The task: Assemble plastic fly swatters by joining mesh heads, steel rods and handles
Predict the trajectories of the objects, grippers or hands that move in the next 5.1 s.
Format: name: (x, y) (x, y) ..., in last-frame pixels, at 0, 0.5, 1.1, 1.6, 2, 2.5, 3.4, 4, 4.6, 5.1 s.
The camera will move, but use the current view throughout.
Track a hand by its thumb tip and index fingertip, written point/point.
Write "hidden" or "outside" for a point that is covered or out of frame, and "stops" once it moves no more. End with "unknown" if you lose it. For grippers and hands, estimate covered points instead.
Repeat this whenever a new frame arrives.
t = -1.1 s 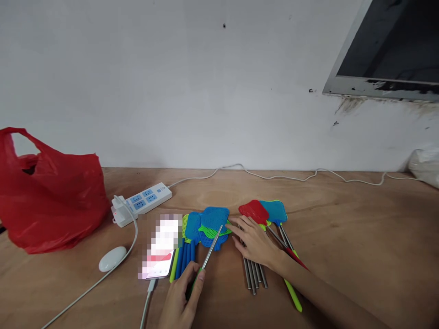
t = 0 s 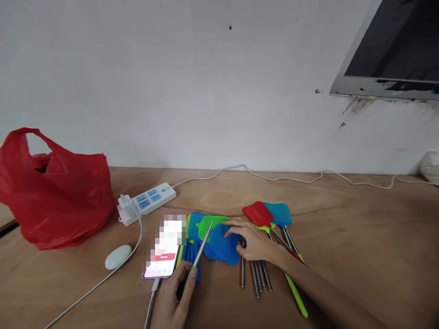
steel rod with green handle: (196, 261) (193, 260) (195, 261) (201, 263) (213, 265) (223, 273) (225, 281) (221, 274) (225, 290) (236, 286)
green mesh swatter head: (210, 226) (209, 225) (218, 216) (231, 210) (248, 214) (261, 226) (267, 237) (265, 229) (284, 249) (295, 247)
left hand: (198, 271)/(197, 276) (197, 268)/(194, 275) (197, 271)/(196, 273) (203, 271)/(202, 277) (213, 276)/(212, 283) (222, 283)/(220, 293) (224, 289)/(218, 305) (220, 285)/(217, 289) (225, 294)/(221, 301) (233, 293)/(232, 304)
right hand: (238, 245)/(224, 239) (210, 249)/(211, 216) (224, 211)/(223, 208) (236, 204)/(231, 204) (257, 219)/(249, 218) (275, 234)/(259, 229) (274, 248)/(261, 245) (301, 240)/(301, 226) (268, 253)/(270, 250) (270, 255)/(267, 259)

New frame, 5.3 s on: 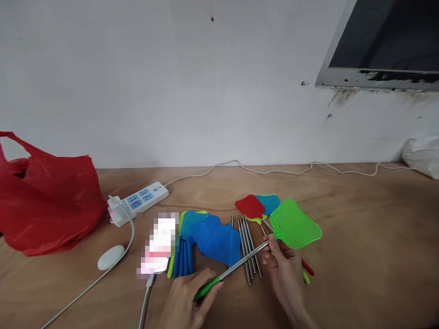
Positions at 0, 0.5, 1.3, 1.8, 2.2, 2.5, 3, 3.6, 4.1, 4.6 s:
steel rod with green handle: (230, 271) (229, 271) (300, 278) (284, 265) (280, 259) hidden hidden hidden hidden hidden
green mesh swatter head: (295, 224) (279, 231) (253, 202) (260, 203) (245, 207) stops
blue plastic handle: (190, 257) (190, 257) hidden hidden hidden (191, 257) (192, 256) (196, 260) (200, 264) (212, 268)
steel rod: hidden hidden (254, 251) (254, 251) (254, 251) (254, 251) (256, 258) (256, 251) (265, 253) (252, 236)
left hand: (221, 280)/(219, 292) (220, 282)/(221, 289) (218, 264)/(222, 244) (208, 253)/(208, 236) (204, 255)/(204, 236) (191, 258)/(195, 247) (193, 264)/(198, 263) (197, 259)/(199, 256) (199, 270)/(201, 266) (210, 275)/(217, 263)
right hand: (263, 240)/(262, 244) (265, 242)/(252, 244) (267, 221)/(267, 229) (266, 221)/(268, 222) (266, 224)/(269, 229) (254, 238)/(254, 240) (255, 242)/(252, 239) (256, 246)/(249, 233) (258, 235)/(257, 228) (267, 223)/(260, 228)

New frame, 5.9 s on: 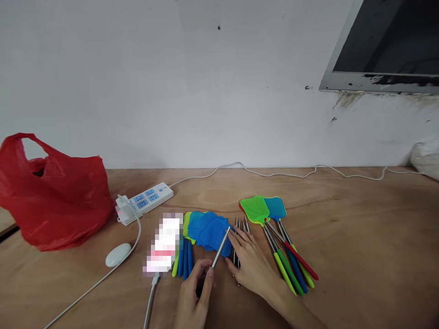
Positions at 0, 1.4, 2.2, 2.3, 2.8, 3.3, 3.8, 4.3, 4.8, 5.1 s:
blue plastic handle: (205, 281) (207, 280) (210, 278) (210, 279) (209, 279) (217, 278) (213, 284) (210, 282) (215, 276) (215, 276)
steel rod: (221, 249) (224, 249) (231, 250) (231, 252) (231, 256) (239, 256) (242, 261) (243, 258) stops
blue mesh swatter head: (217, 234) (245, 203) (260, 212) (259, 213) (263, 221) (270, 224) (284, 229) (294, 223) (279, 235) (278, 235)
left hand: (215, 269)/(215, 268) (217, 269)/(217, 270) (223, 270)/(223, 268) (223, 271)/(223, 271) (220, 270)/(221, 273) (230, 269)/(231, 276) (223, 278)/(224, 285) (218, 280)/(219, 284) (220, 276)/(221, 276) (221, 275)/(221, 280)
right hand: (230, 258)/(224, 231) (248, 214)/(244, 214) (260, 225)/(257, 223) (259, 228)/(257, 227) (258, 237)/(259, 242) (253, 242)/(250, 245) (256, 243)/(259, 246) (269, 235)/(270, 236) (263, 237)/(259, 239) (261, 239)/(251, 242)

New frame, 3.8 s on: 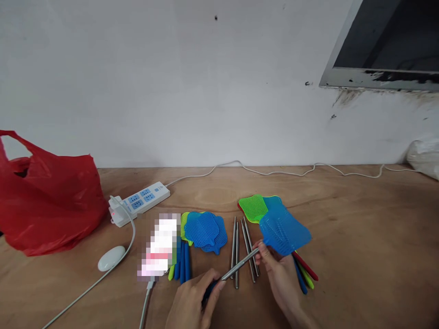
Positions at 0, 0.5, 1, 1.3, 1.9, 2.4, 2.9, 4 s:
blue plastic handle: (211, 288) (207, 286) (212, 279) (212, 279) (268, 289) (274, 272) (272, 274) (273, 283)
steel rod: (241, 263) (241, 260) (238, 260) (238, 259) (268, 242) (268, 236) (265, 235) (252, 231)
blue mesh swatter head: (284, 230) (294, 224) (278, 236) (277, 236) (270, 201) (268, 205) (264, 206) (242, 208)
left hand: (221, 281)/(222, 288) (216, 284)/(217, 287) (217, 280)/(219, 280) (219, 279)/(218, 284) (211, 279)/(219, 272) (208, 277)/(217, 278) (205, 276)/(213, 279) (188, 272)/(183, 283)
right hand: (255, 245)/(258, 248) (269, 237)/(270, 237) (262, 240)/(258, 240) (260, 241)/(250, 244) (261, 233)/(259, 231) (267, 230)/(267, 227) (261, 230)/(260, 230) (253, 248)/(255, 251)

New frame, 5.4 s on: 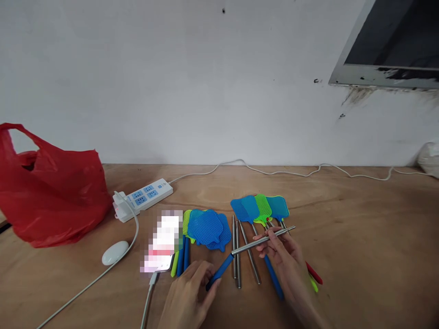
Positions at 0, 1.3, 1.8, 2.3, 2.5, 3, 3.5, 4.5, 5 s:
blue plastic handle: (220, 271) (218, 278) (203, 274) (208, 278) (210, 279) (214, 283) (212, 287) stops
steel rod: (263, 240) (241, 252) (211, 245) (207, 245) (210, 246) (234, 257) (234, 260) (233, 262) (229, 266)
blue mesh swatter head: (208, 227) (208, 227) (208, 227) (213, 227) (226, 207) (272, 220) (272, 221) (268, 229) (268, 231)
left hand: (215, 277)/(215, 282) (228, 270)/(230, 275) (209, 263)/(210, 281) (207, 264)/(209, 281) (209, 265)/(210, 283) (228, 275)/(226, 286) (228, 275)/(228, 282) (229, 270)/(228, 277) (226, 273)/(226, 281)
right hand: (270, 233)/(267, 235) (249, 240)/(243, 244) (230, 235)/(226, 221) (220, 234)/(214, 224) (233, 214)/(232, 226) (258, 229)/(255, 232) (258, 234)/(257, 236) (252, 241)/(252, 245) (243, 250)/(243, 249)

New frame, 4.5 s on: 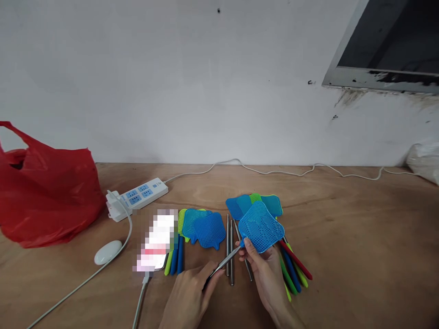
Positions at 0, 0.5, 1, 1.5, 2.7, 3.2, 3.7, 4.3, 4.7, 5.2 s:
blue plastic handle: (205, 284) (203, 286) (191, 289) (207, 275) (278, 297) (281, 279) (271, 270) (294, 278) stops
steel rod: (226, 260) (222, 264) (234, 255) (232, 256) (277, 243) (270, 232) (261, 232) hidden hidden hidden
blue mesh swatter head: (261, 228) (260, 229) (289, 219) (274, 231) (278, 199) (260, 197) (250, 205) stops
blue plastic handle: (180, 255) (180, 255) (180, 255) (180, 255) (180, 255) (180, 255) (181, 247) (194, 273) (202, 268) (213, 268)
steel rod: (246, 260) (246, 260) (246, 260) (246, 260) (246, 260) (246, 260) (246, 260) (241, 251) (258, 246) (256, 246)
left hand: (221, 268)/(221, 275) (219, 270)/(219, 279) (209, 277)/(204, 286) (215, 272)/(215, 277) (207, 265)/(214, 266) (199, 254)/(201, 261) (178, 258)/(178, 262) (186, 279)/(184, 284) (198, 276)/(198, 285) (207, 278)/(210, 278)
right hand: (244, 239)/(245, 243) (236, 248)/(236, 247) (260, 234)/(263, 236) (247, 244)/(248, 245) (267, 223)/(261, 233) (263, 225)/(261, 221) (261, 230)/(259, 222) (244, 246)/(245, 249) (255, 240)/(256, 242) (273, 233)/(261, 236)

